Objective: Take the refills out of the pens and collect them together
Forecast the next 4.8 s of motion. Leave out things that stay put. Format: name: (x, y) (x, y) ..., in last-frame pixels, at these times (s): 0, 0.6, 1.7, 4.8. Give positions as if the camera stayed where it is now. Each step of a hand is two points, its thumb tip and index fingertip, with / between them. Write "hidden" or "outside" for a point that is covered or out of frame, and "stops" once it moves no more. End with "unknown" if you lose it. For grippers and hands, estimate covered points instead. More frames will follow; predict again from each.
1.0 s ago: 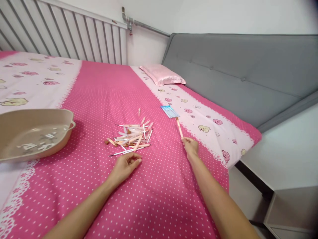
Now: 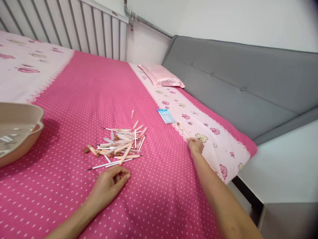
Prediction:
right hand: (189, 139)/(190, 139) (190, 137)/(190, 137) (248, 198)/(252, 196) unknown

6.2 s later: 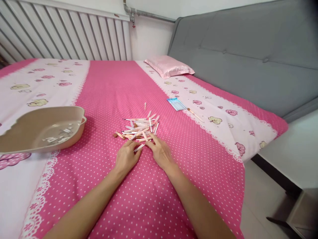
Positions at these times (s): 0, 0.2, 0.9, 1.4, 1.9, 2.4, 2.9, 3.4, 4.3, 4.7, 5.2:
thin white pen refill: hidden (131, 141) hidden hidden (137, 141) (137, 144) (148, 145) (148, 146) (139, 141) hidden hidden
pale pink pen front barrel: hidden hidden (148, 137) (147, 136) (153, 132) (163, 136) (159, 137) (158, 137) (147, 140) (153, 150) (154, 148)
left hand: (141, 147)/(141, 145) (141, 148)/(139, 146) (133, 146)/(139, 141) (135, 142)/(140, 138) (136, 146)/(139, 145) (136, 147)/(139, 145) (140, 155)/(145, 152) (142, 154)/(146, 151) (133, 143)/(138, 140) (145, 146)/(150, 144) (149, 150)/(152, 144)
right hand: (150, 146)/(143, 141) (151, 145)/(145, 140) (151, 145)/(146, 140) (149, 145)/(146, 140) (157, 141)/(151, 134) (164, 136)/(161, 132) (160, 137)/(157, 133) (158, 139)/(155, 134) (156, 142)/(152, 134) (155, 151)/(155, 150) (158, 151)/(156, 148)

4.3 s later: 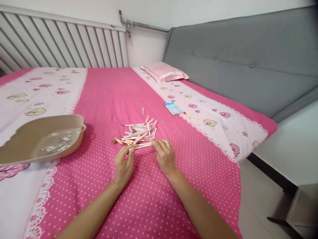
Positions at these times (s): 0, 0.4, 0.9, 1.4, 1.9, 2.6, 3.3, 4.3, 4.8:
pale pink pen front barrel: (146, 145) (152, 154) (153, 153) stops
peach pen rear barrel: hidden hidden hidden hidden hidden (128, 142) (134, 144) (137, 146) (138, 146)
left hand: (133, 148)/(138, 146) (145, 151)/(149, 149) (149, 155)/(151, 149) (143, 153)/(145, 145) (129, 146)/(133, 142) (132, 144)/(133, 141) (135, 144)/(135, 141) (135, 143)/(136, 146) (137, 144)/(137, 147)
right hand: (155, 146)/(151, 139) (154, 155)/(154, 155) (157, 155)/(155, 153) stops

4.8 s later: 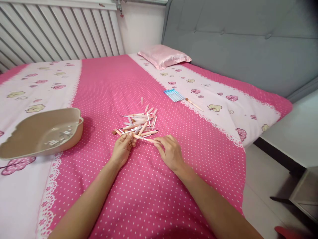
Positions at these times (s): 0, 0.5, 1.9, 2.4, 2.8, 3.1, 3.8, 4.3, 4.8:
left hand: (134, 134)/(135, 137) (136, 135)/(136, 138) (138, 137)/(139, 139) (141, 139)/(141, 140) (141, 139)/(141, 140) (142, 140)/(142, 138) (144, 142)/(143, 144) stops

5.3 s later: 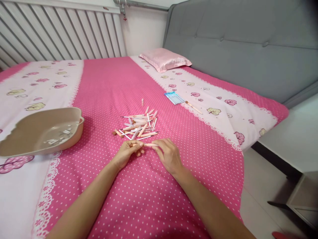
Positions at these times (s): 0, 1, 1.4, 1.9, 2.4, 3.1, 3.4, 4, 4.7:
right hand: (154, 147)/(152, 144) (154, 147)/(154, 139) (158, 144)/(157, 142) (156, 144)/(157, 143) (156, 146)/(157, 140) (156, 144)/(158, 147) (154, 147)/(156, 139) (155, 146)/(155, 144) (154, 146)/(157, 149)

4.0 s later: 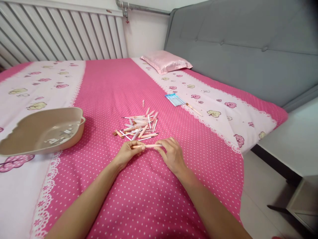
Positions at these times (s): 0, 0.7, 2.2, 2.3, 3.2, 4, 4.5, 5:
pale pink pen front barrel: (154, 145) (154, 147) (154, 149) (154, 149) (162, 142) (156, 141) (153, 148) (153, 150)
peach pen rear barrel: (139, 147) (140, 147) (141, 148) (141, 147) (153, 137) (150, 136) (145, 142) (142, 144)
small brown pen topper: (115, 133) (115, 133) (115, 133) (115, 133) (116, 136) (130, 135) (130, 136) (133, 138)
left hand: (146, 149)/(144, 149) (147, 149)/(145, 149) (149, 151)/(148, 145) (148, 150)/(147, 142) (116, 138)/(118, 134) (134, 137)/(132, 133) (131, 136)/(128, 134) (132, 138)/(129, 136)
right hand: (156, 147)/(156, 145) (155, 147)/(157, 150) (153, 149)/(153, 150) (153, 149)/(153, 150) (161, 141)/(160, 141) (156, 144)/(156, 145) (153, 150)/(153, 149) (153, 152)/(152, 151)

